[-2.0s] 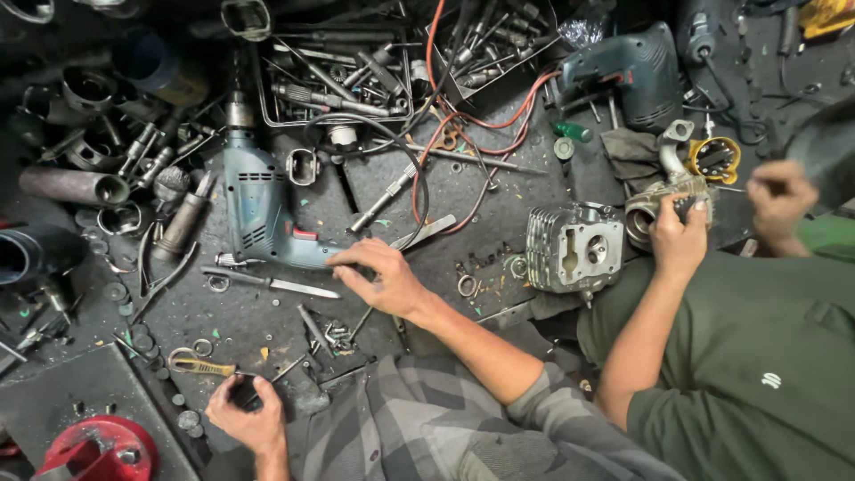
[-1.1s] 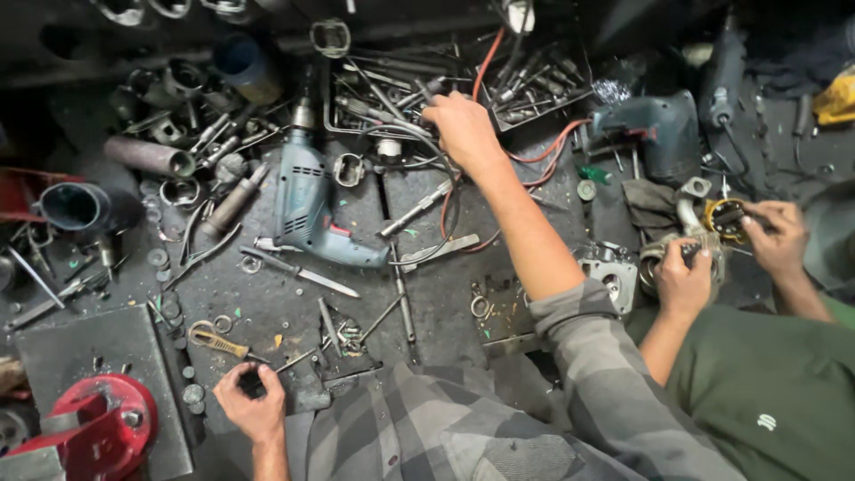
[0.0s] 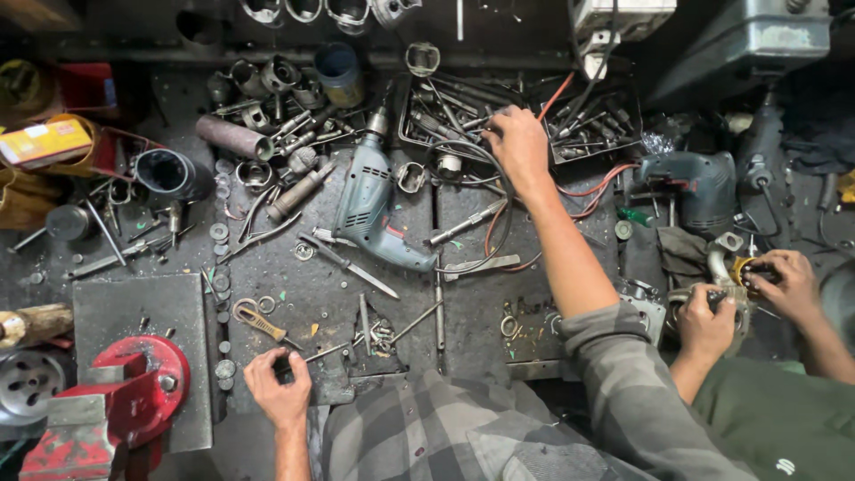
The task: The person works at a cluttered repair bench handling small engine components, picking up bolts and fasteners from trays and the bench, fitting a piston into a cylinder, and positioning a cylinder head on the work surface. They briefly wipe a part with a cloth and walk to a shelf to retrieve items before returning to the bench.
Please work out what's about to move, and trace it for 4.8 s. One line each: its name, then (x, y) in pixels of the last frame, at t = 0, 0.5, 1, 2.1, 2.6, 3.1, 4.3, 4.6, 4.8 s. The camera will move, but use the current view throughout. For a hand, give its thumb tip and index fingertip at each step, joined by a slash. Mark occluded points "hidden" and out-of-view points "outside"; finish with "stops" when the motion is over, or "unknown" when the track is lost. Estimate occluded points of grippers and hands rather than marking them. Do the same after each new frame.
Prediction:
finned aluminium cylinder head: (641, 315) (641, 315) (641, 315) (645, 317) (648, 324) (547, 350) (516, 360) (491, 365) (483, 369)
thin steel pin: (414, 323) (414, 323) (414, 323) (414, 323) (414, 323) (414, 323) (416, 302) (341, 264) (276, 246)
small dark cylindrical part: (282, 367) (289, 369) (288, 361) (280, 360) (281, 363) (280, 365) (405, 314) hidden hidden
left hand: (292, 355)/(282, 353) (299, 354)/(288, 351) (296, 346)/(286, 344) (291, 345)/(281, 342) (294, 348)/(285, 346) (295, 349)/(285, 348) (414, 313)/(407, 308) (332, 287)/(328, 277) (282, 275)/(268, 259)
right hand: (484, 136)/(490, 128) (537, 113)/(536, 110) (527, 124)/(540, 107) (578, 293)/(636, 291) (573, 298)/(648, 287) (465, 339)/(515, 302) (457, 351)/(501, 308) (469, 323)/(494, 305) (479, 303)/(495, 296)

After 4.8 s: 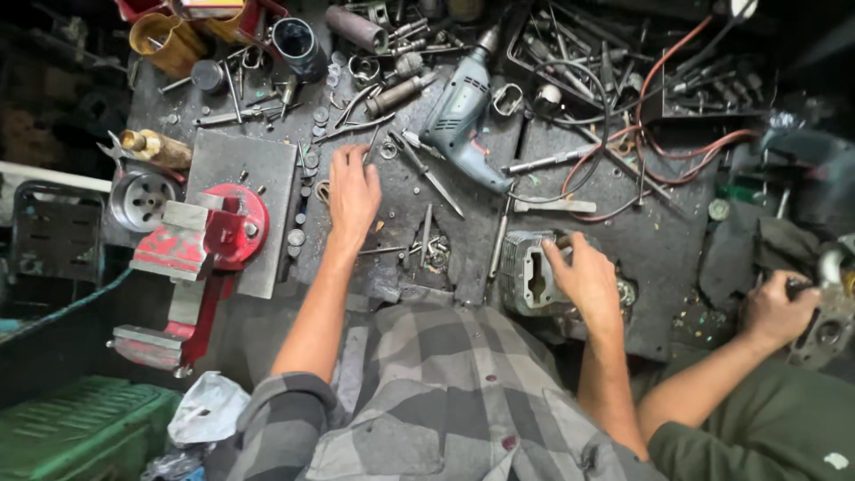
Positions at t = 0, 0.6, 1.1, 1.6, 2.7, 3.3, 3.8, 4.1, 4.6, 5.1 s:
finned aluminium cylinder head: (544, 273) (537, 273) (546, 274) (547, 274) (551, 272) (570, 273) (575, 277) (568, 271) stops
long steel rod tool: (500, 240) (505, 219) (509, 200) (515, 172) (444, 237) (522, 31) (574, 35) stops
left hand: (372, 167)/(364, 148) (487, 292)/(509, 215) (490, 243)/(502, 216) (515, 224)/(501, 209) (411, 251)/(409, 259) (498, 42)/(496, 32) (530, 97)/(538, 83) (516, 177)/(518, 169) (513, 159)/(513, 157) (531, 158)/(536, 143)
right hand: (545, 244)/(562, 246) (547, 259)/(557, 248) (546, 253)/(560, 246) (545, 250)/(557, 244) (562, 232)/(564, 228) (530, 228)/(534, 223) (538, 232)/(542, 228) (527, 231)/(531, 228) stops

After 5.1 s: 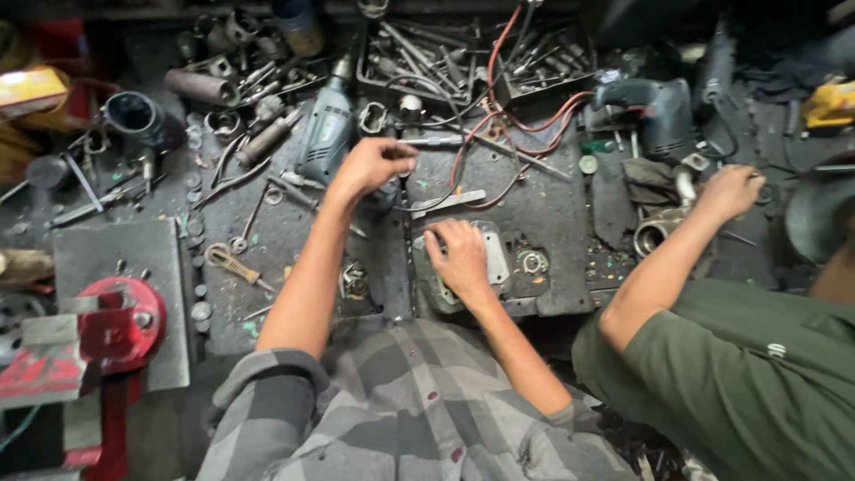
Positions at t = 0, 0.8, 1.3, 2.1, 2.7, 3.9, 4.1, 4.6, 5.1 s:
finned aluminium cylinder head: (465, 265) (460, 265) (465, 270) (450, 276) (409, 279) hidden hidden hidden hidden
left hand: (411, 168)/(413, 154) (392, 161)/(390, 148) (414, 238)/(394, 231) (404, 283)/(408, 280) (383, 298)/(377, 286) outside outside outside outside
right hand: (426, 236)/(430, 232) (426, 236)/(430, 233) (502, 238)/(512, 224) (488, 245)/(488, 234) (423, 222)/(426, 226) outside outside outside outside

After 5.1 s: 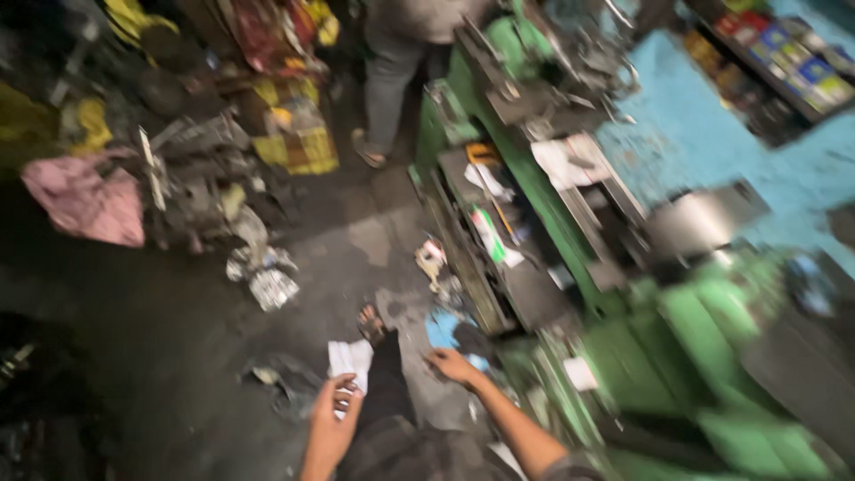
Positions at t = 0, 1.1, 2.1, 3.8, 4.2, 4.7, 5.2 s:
left hand: (358, 391)/(353, 375) (343, 59)/(333, 48) outside outside outside outside outside

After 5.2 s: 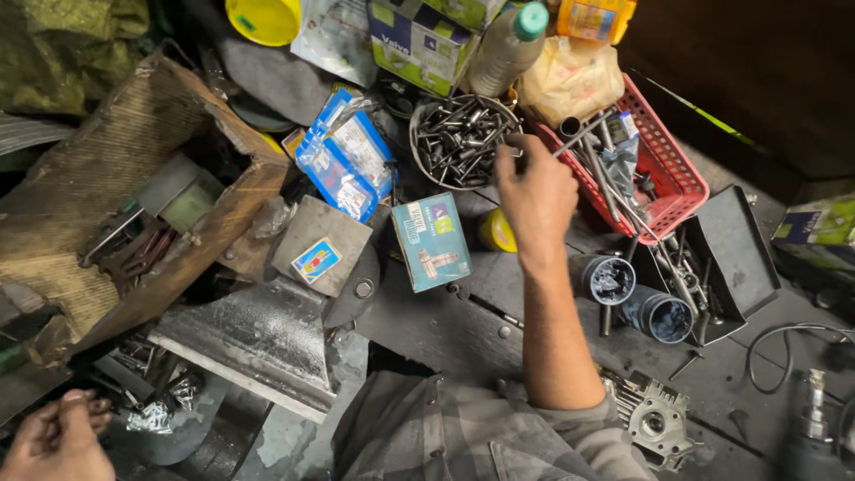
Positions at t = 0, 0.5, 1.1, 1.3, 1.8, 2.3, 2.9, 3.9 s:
engine valve: hidden hidden hidden hidden (492, 173) (485, 218) (489, 308) (312, 458)
left hand: (64, 402)/(73, 398) (91, 377)/(127, 378) (88, 372)/(126, 375) (85, 371)/(125, 374) (76, 375)/(102, 375) (76, 397)/(87, 395) (78, 377)/(93, 380) (296, 451)/(275, 413)
right hand: (502, 146)/(515, 138) (495, 134)/(506, 128) (501, 141)/(508, 127) (506, 142)/(513, 128) (474, 162)/(484, 153) (494, 218)/(493, 199) (487, 332)/(507, 317) (359, 479)/(361, 471)

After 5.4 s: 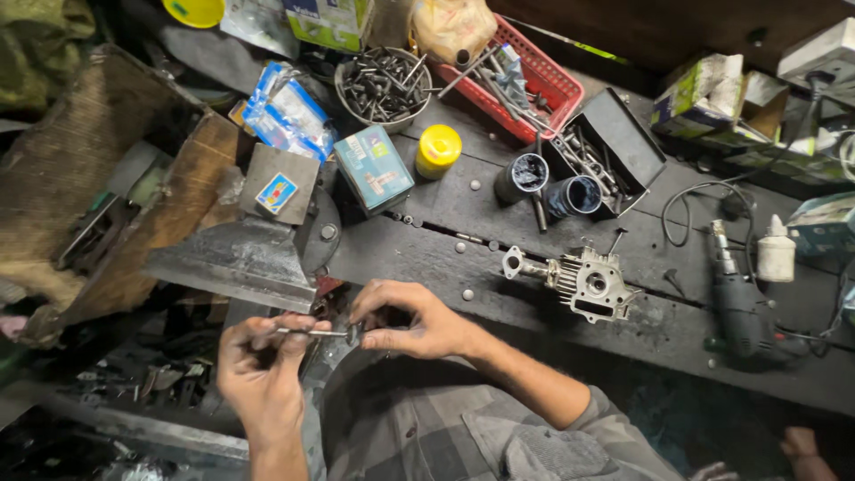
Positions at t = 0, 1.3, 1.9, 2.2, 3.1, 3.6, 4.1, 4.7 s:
engine valve: (321, 333) hidden (228, 415) (231, 353) (338, 284) (329, 295) (329, 283) hidden
dark grey cloth: (214, 56) outside (335, 74) (327, 177) (313, 228) (312, 234) (324, 225) (306, 164)
left hand: (302, 332)/(272, 324) (233, 465)/(226, 461) (215, 436)/(177, 449) (235, 364)/(202, 381) (373, 320)/(382, 321) (358, 318)/(348, 340) (368, 307)/(368, 318) (386, 360)/(405, 353)
right hand: (366, 345)/(356, 322) outside (388, 26)/(330, 11) (380, 149)/(325, 149) (356, 238)/(347, 206) (369, 260)/(349, 218) (371, 257)/(364, 221) (332, 184)/(324, 135)

